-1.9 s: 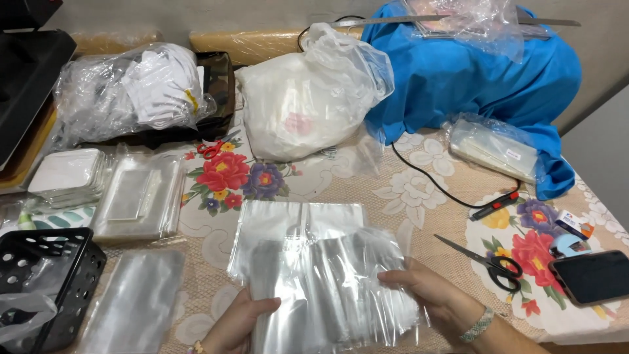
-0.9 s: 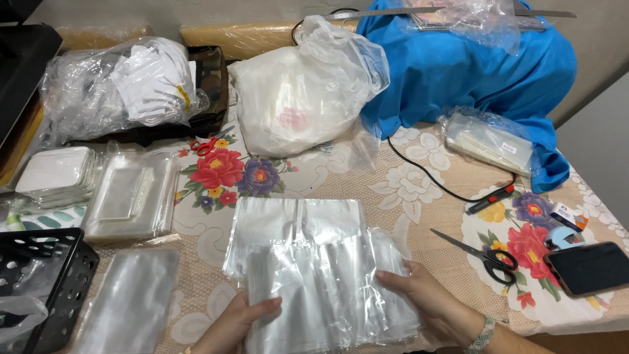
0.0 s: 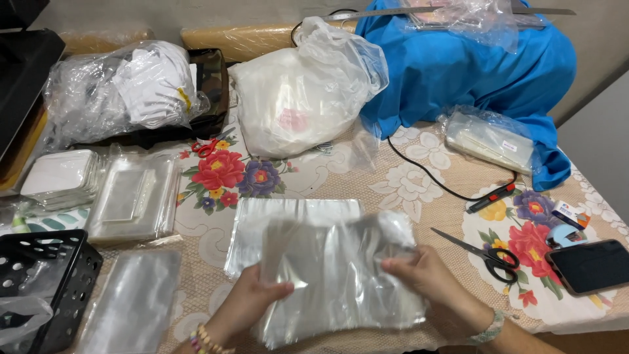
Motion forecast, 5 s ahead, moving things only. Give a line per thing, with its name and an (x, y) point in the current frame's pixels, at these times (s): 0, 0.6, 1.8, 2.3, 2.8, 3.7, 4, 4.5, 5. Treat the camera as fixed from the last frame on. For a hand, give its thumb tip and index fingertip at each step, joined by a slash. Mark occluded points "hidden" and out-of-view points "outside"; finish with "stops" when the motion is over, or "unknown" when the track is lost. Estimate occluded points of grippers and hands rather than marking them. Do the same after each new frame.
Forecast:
thick bundle of clear plastic sleeves: (339, 278) (411, 174) (418, 171) (356, 233) (333, 247) (338, 269) (349, 265) (337, 269) (322, 258)
left hand: (296, 283)/(293, 279) (385, 188)/(383, 176) (398, 194)/(397, 170) (323, 208)/(340, 218) (324, 239)/(317, 223) (342, 291)/(299, 246) (344, 286)/(329, 256) (332, 294)/(294, 230) (310, 255)/(313, 240)
right hand: (384, 262)/(378, 252) (420, 194)/(422, 197) (416, 192)/(400, 197) (368, 214)/(356, 214) (338, 246)/(331, 230) (335, 287)/(330, 273) (338, 289)/(336, 258) (337, 289)/(336, 258) (324, 259)/(332, 258)

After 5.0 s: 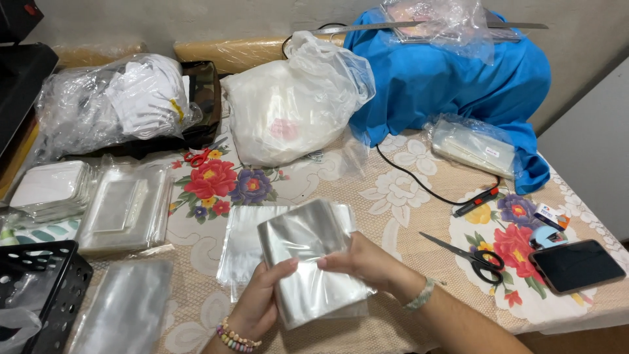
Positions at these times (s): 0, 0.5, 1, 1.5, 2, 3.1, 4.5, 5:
thick bundle of clear plastic sleeves: (313, 263) (298, 247) (309, 218) (336, 197) (376, 182) (364, 187) (340, 287) (346, 270)
single clear plastic bag: hidden hidden hidden (288, 279) (266, 293) (289, 293) hidden hidden
left hand: (300, 260)/(303, 246) (290, 257)/(281, 249) (315, 243)/(318, 237) (346, 269)/(333, 235) (298, 299)/(317, 280) (324, 303)/(331, 282) (312, 284)/(317, 266) (290, 288)/(309, 247)
right hand: (314, 264)/(322, 263) (339, 282)/(316, 239) (336, 237)/(322, 240) (357, 210)/(354, 203) (378, 199)/(373, 199) (374, 199)/(367, 203) (366, 280)/(360, 276) (362, 269)/(355, 266)

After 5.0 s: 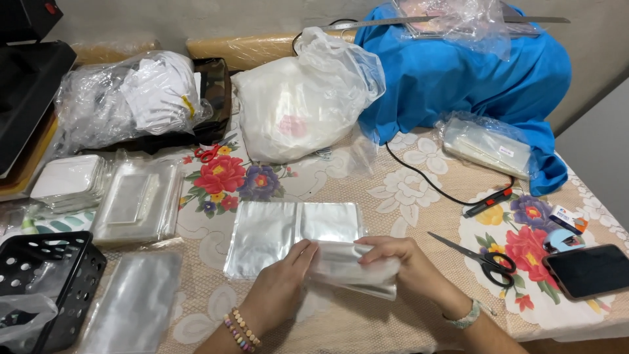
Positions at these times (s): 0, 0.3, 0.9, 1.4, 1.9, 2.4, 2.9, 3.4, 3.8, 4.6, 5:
thick bundle of clear plastic sleeves: (352, 267) (341, 262) (323, 253) (322, 252) (313, 238) (304, 238) (310, 241) (294, 229) (263, 199) (316, 220) (321, 239)
single clear plastic bag: hidden hidden (308, 237) (303, 232) (310, 220) (321, 248) (327, 241) (299, 218) (267, 189) (312, 207) (319, 224)
left hand: (295, 283)/(315, 244) (296, 284)/(327, 243) (312, 272)/(325, 256) (305, 253)/(309, 258) (334, 275)/(346, 247) (372, 312)/(386, 289) (282, 234)/(284, 229) (289, 247)/(292, 224) (265, 224)/(266, 195) (298, 236)/(298, 221) (308, 205)/(314, 199)
right hand: (368, 266)/(361, 264) (365, 265)/(359, 255) (341, 259)/(344, 230) (339, 264)/(332, 240) (340, 250)/(334, 227) (336, 233)/(339, 229) (326, 238)/(320, 228) (288, 193)/(306, 193) (307, 189)/(331, 137) (317, 150)/(310, 153) (379, 163)/(351, 165)

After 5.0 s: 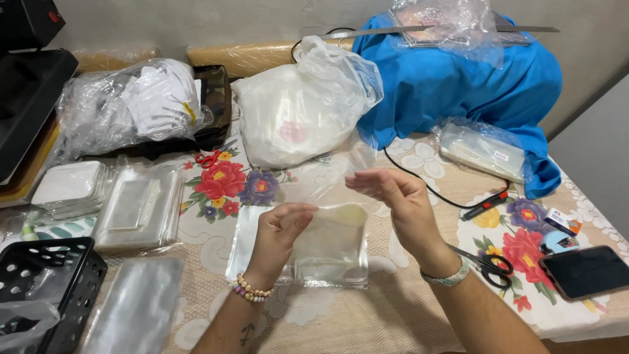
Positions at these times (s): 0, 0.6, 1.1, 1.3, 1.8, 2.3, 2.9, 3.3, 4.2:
thick bundle of clear plastic sleeves: (324, 243) (319, 248) (310, 254) (309, 256) (308, 261) (305, 275) stops
single clear plastic bag: (322, 228) (319, 234) (310, 238) (309, 245) (308, 256) (305, 271) (300, 274) (300, 277) (305, 278)
left hand: (311, 210)/(317, 204) (281, 206)/(307, 214) (264, 208)/(288, 219) (266, 215)/(291, 222) (266, 223)/(282, 231) (260, 238)/(278, 243) (254, 248)/(274, 251) (251, 248)/(261, 247) (256, 294)/(284, 261)
right hand: (381, 169)/(353, 171) (364, 215)/(358, 200) (357, 235)/(358, 208) (344, 241)/(344, 233) (351, 244)/(366, 235) (343, 256)/(339, 243) (341, 267)/(336, 255) (352, 261)/(349, 247) (335, 290)/(337, 260)

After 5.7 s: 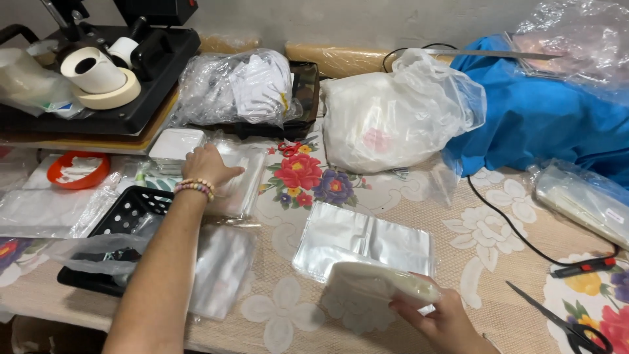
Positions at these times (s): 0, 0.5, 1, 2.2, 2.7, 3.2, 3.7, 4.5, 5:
thick bundle of clear plastic sleeves: (378, 290) (380, 293) (379, 263) (230, 180) (233, 176) (231, 176) (234, 177) (245, 169) (298, 177)
single clear plastic bag: (378, 290) (380, 293) (379, 263) (230, 180) (233, 176) (231, 176) (234, 177) (245, 169) (298, 177)
small packet of clear plastic sleeves: (224, 177) (225, 178) (227, 177) (211, 161) (221, 165) (221, 168) (224, 175) (237, 167) (292, 171)
left hand: (246, 170)/(210, 150) (241, 176)/(205, 159) (250, 174)/(228, 172) (243, 156)/(206, 150) (243, 167)/(206, 156) (245, 162)/(202, 153) (232, 160)/(198, 168) (242, 168)/(214, 163) (295, 172)/(273, 151)
right hand: (396, 308)/(396, 287) (394, 314)/(396, 281) (398, 280)/(398, 266) (229, 165)/(250, 170) (253, 172)/(264, 162) (387, 233)/(385, 214) (254, 189)/(265, 187) (259, 184)/(265, 182) (307, 187)/(312, 189)

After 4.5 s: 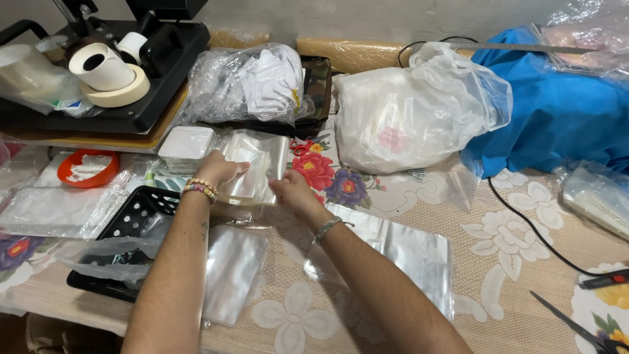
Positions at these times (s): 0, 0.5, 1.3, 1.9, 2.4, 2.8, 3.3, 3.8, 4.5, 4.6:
thick bundle of clear plastic sleeves: (254, 169) (308, 177) (310, 171) stops
single clear plastic bag: (254, 169) (308, 177) (310, 171) stops
small packet of clear plastic sleeves: (246, 167) (303, 171) stops
thin stack of shiny clear plastic sleeves: (417, 264) (417, 264) (417, 264) (417, 264) (418, 275) (416, 272) (415, 272) (416, 274) (428, 261) (431, 259)
left hand: (251, 168)/(222, 161) (305, 172)/(283, 150) (255, 281)/(236, 257) (431, 235)/(409, 233) (431, 232)/(407, 241) (437, 233)/(413, 238) (429, 235)/(406, 240) (431, 237)/(410, 240) (434, 232)/(414, 237) (434, 231)/(415, 235)
right hand: (269, 185)/(274, 183) (317, 188)/(322, 190) (424, 231)/(422, 217) (433, 280)/(442, 231) (433, 278)/(445, 228) (433, 278)/(442, 251) (460, 275)/(439, 251) (444, 256)/(434, 250) (461, 240)/(437, 238) (433, 259)/(433, 260)

